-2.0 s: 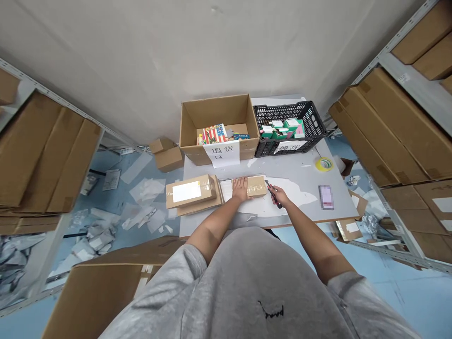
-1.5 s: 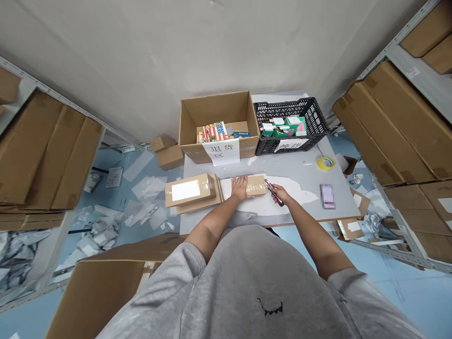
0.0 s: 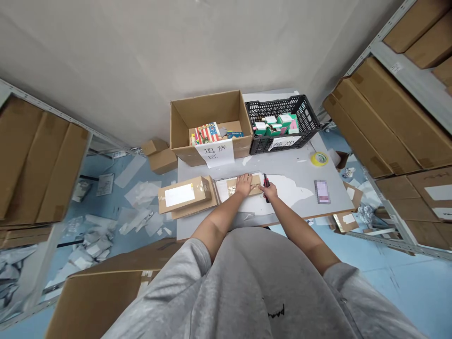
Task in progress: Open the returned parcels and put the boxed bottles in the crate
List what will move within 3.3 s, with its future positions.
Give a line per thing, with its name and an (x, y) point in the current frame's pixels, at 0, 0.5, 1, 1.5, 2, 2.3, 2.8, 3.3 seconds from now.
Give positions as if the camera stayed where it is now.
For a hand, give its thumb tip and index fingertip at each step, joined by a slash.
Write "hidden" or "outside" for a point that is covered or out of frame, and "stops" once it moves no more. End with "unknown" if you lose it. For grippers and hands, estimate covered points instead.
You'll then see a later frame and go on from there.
red and black utility knife: (266, 186) (262, 193) (266, 182) (269, 191) (270, 195) (272, 196) (260, 188) (265, 185)
left hand: (256, 185)/(252, 176) (256, 183)/(253, 176) (259, 196)/(257, 183) (260, 195)/(255, 185) (260, 194)/(257, 185) (256, 195)/(255, 177) (250, 182)/(235, 172) unknown
right hand: (257, 186)/(264, 186) (260, 186)/(260, 190) (257, 182)/(263, 181) (266, 187)/(265, 182) (267, 192)/(265, 186) (269, 192)/(268, 188) (253, 192)/(260, 183) (257, 187)/(265, 181)

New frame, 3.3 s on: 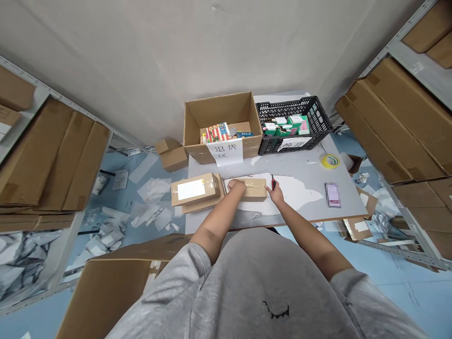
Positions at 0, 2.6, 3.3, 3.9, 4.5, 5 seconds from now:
red and black utility knife: (273, 185) (264, 194) (268, 190) (271, 186) (273, 183) (274, 186)
right hand: (265, 186)/(273, 181) (264, 188)/(262, 190) unknown

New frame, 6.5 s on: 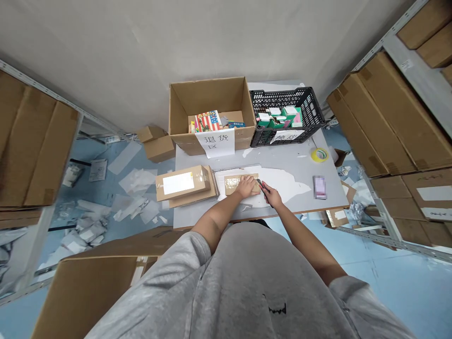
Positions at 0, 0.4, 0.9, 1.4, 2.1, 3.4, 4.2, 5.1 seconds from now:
red and black utility knife: (264, 190) (267, 193) (270, 183) (265, 177) (264, 181) (266, 180) (270, 183) (270, 183)
left hand: (260, 193)/(255, 184) (260, 193)/(255, 185) (253, 192)/(248, 175) (245, 192)/(238, 175) (232, 183)/(231, 183) (234, 172)/(232, 174) (232, 169)/(227, 166) (241, 200)/(236, 174)
right hand: (264, 190)/(263, 184) (265, 192)/(264, 186) (269, 186)/(270, 178) (265, 179)/(265, 173) (260, 179)/(261, 185) (261, 180)/(263, 182) (262, 191)/(260, 187) (259, 198)/(253, 180)

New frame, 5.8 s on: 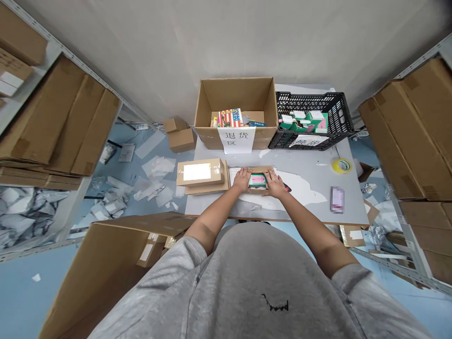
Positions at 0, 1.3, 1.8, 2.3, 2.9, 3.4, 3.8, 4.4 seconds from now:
left hand: (250, 192)/(252, 170) (238, 182)/(237, 165) (243, 177)/(237, 169) (241, 179)/(240, 171) (255, 189)/(251, 167) (253, 191)/(252, 169) (255, 181)/(257, 175) (259, 184)/(261, 178)

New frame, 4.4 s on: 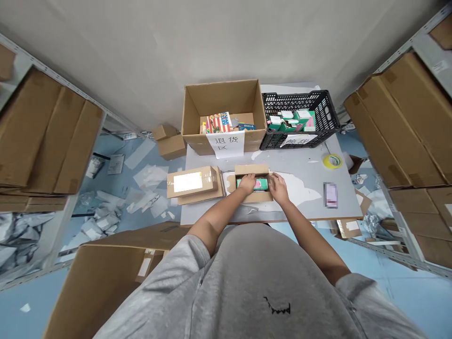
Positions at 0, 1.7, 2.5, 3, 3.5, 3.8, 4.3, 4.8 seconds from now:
green and pink product box: (255, 184) (272, 166) (267, 163) (268, 161) (267, 169) (269, 172) stops
left hand: (253, 188)/(255, 181) (273, 177)/(264, 165) (271, 175)/(257, 163) (270, 178)/(259, 163) (256, 164)/(252, 154) (260, 154)/(258, 153) (243, 147)/(243, 153) (257, 157)/(258, 161)
right hand: (271, 184)/(269, 175) (278, 166)/(270, 163) (272, 165)/(269, 162) (274, 165)/(270, 160) (272, 172)/(269, 161) (267, 177)/(265, 161) (266, 180)/(271, 166) (269, 178)/(269, 164)

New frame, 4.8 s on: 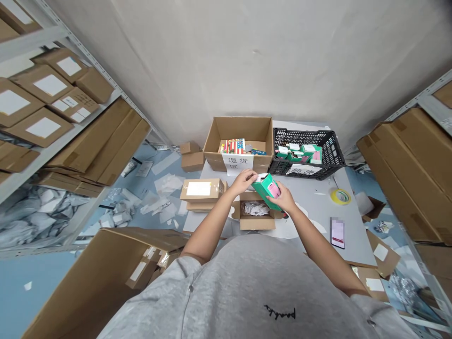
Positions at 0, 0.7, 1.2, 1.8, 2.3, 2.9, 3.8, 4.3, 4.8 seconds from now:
pale blue bottle: hidden hidden hidden hidden hidden (257, 185) (252, 177) (242, 177) (252, 188)
left hand: (257, 176)/(259, 180) (261, 185)/(261, 178) (254, 176)/(254, 176) (258, 183)/(263, 180) (257, 201)/(266, 193) (259, 188)/(260, 188) (250, 170)/(246, 164) (230, 160)/(239, 164) (250, 174)/(254, 179)
right hand: (267, 197)/(269, 185) (270, 200)/(269, 180) (270, 201)/(268, 180) (272, 199)/(268, 178) (275, 204)/(267, 186) (272, 201)/(266, 184) (269, 199)/(269, 181) (273, 188)/(277, 178) (274, 185)/(277, 176)

